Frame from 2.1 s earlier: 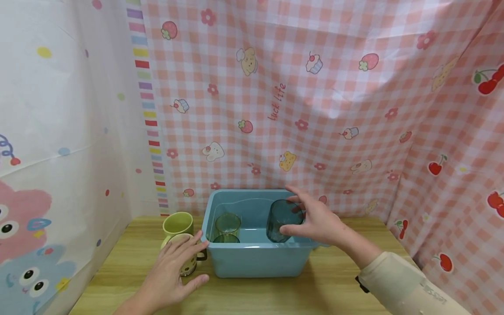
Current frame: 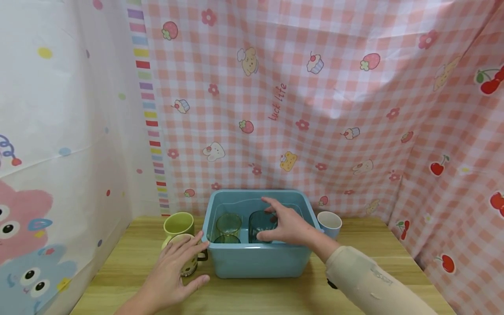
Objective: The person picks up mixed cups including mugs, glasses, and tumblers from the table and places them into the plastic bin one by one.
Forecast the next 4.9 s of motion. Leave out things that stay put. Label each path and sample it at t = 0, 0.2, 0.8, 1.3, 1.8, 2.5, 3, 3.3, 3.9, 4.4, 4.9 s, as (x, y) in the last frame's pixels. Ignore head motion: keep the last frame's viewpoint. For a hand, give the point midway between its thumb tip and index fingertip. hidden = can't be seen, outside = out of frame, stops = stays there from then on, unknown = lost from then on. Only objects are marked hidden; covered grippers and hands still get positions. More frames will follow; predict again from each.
dark teal glass cup: (262, 227) (262, 227) (260, 229) (258, 231) (257, 233) (257, 234) (255, 237) stops

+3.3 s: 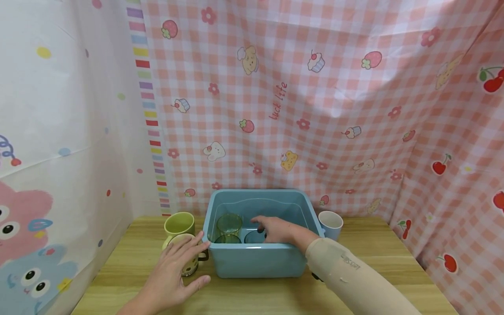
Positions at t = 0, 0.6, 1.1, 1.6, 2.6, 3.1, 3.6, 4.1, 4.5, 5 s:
right hand: (252, 230) (251, 232) (251, 231) (252, 231) (249, 232) (249, 231) (249, 227) (258, 212) (278, 200) (305, 191)

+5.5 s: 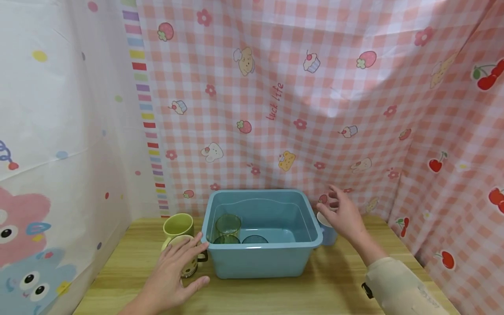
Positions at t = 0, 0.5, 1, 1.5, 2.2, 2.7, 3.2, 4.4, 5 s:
blue mug with white interior: (327, 229) (327, 229) (327, 229) (326, 226) (326, 226) (327, 226) (330, 230) (339, 237) (339, 236)
right hand: (319, 192) (332, 203) (328, 212) (326, 214) (326, 219) (326, 219) (332, 222) (347, 239) (347, 240)

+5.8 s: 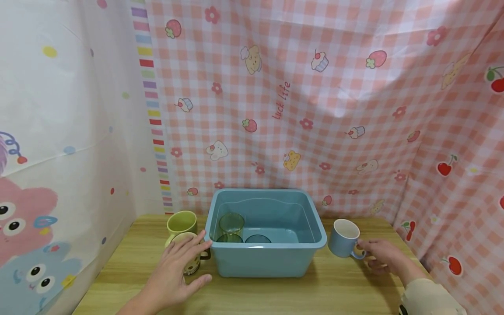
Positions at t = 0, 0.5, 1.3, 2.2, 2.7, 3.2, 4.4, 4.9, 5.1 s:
blue mug with white interior: (344, 238) (344, 238) (344, 238) (344, 238) (346, 234) (352, 225) (352, 198) (348, 185) (345, 181)
right hand: (352, 240) (352, 242) (352, 243) (352, 243) (355, 239) (360, 229) (360, 205) (357, 193) (353, 189)

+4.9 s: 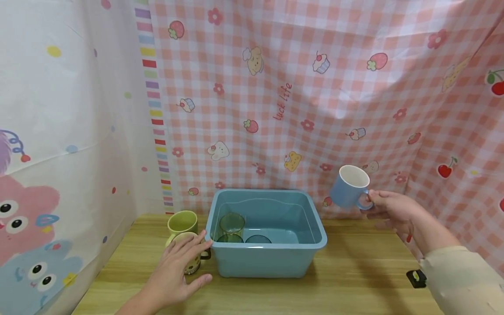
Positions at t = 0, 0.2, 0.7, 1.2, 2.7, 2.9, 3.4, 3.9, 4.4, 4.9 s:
blue mug with white interior: (349, 186) (346, 182) (331, 173) (319, 169) (278, 183) (275, 185) (270, 190) (264, 198) (260, 206) (257, 213)
right hand: (358, 194) (354, 190) (340, 181) (328, 177) (291, 187) (289, 189) (284, 194) (278, 200) (274, 206) (271, 211)

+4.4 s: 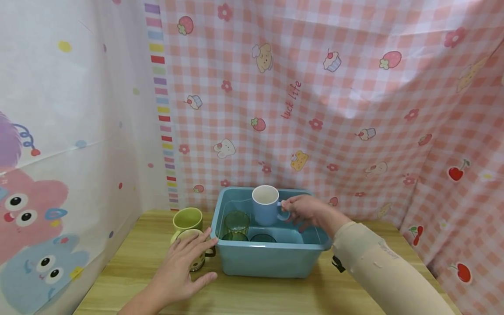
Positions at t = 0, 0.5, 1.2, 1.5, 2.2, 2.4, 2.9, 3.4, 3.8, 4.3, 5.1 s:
blue mug with white interior: (265, 206) (263, 212) (262, 216) (263, 218) (263, 222) stops
right hand: (280, 206) (276, 211) (274, 216) (274, 219) (275, 222) (275, 224) (278, 226) (275, 225) (273, 222) (271, 219) (289, 205)

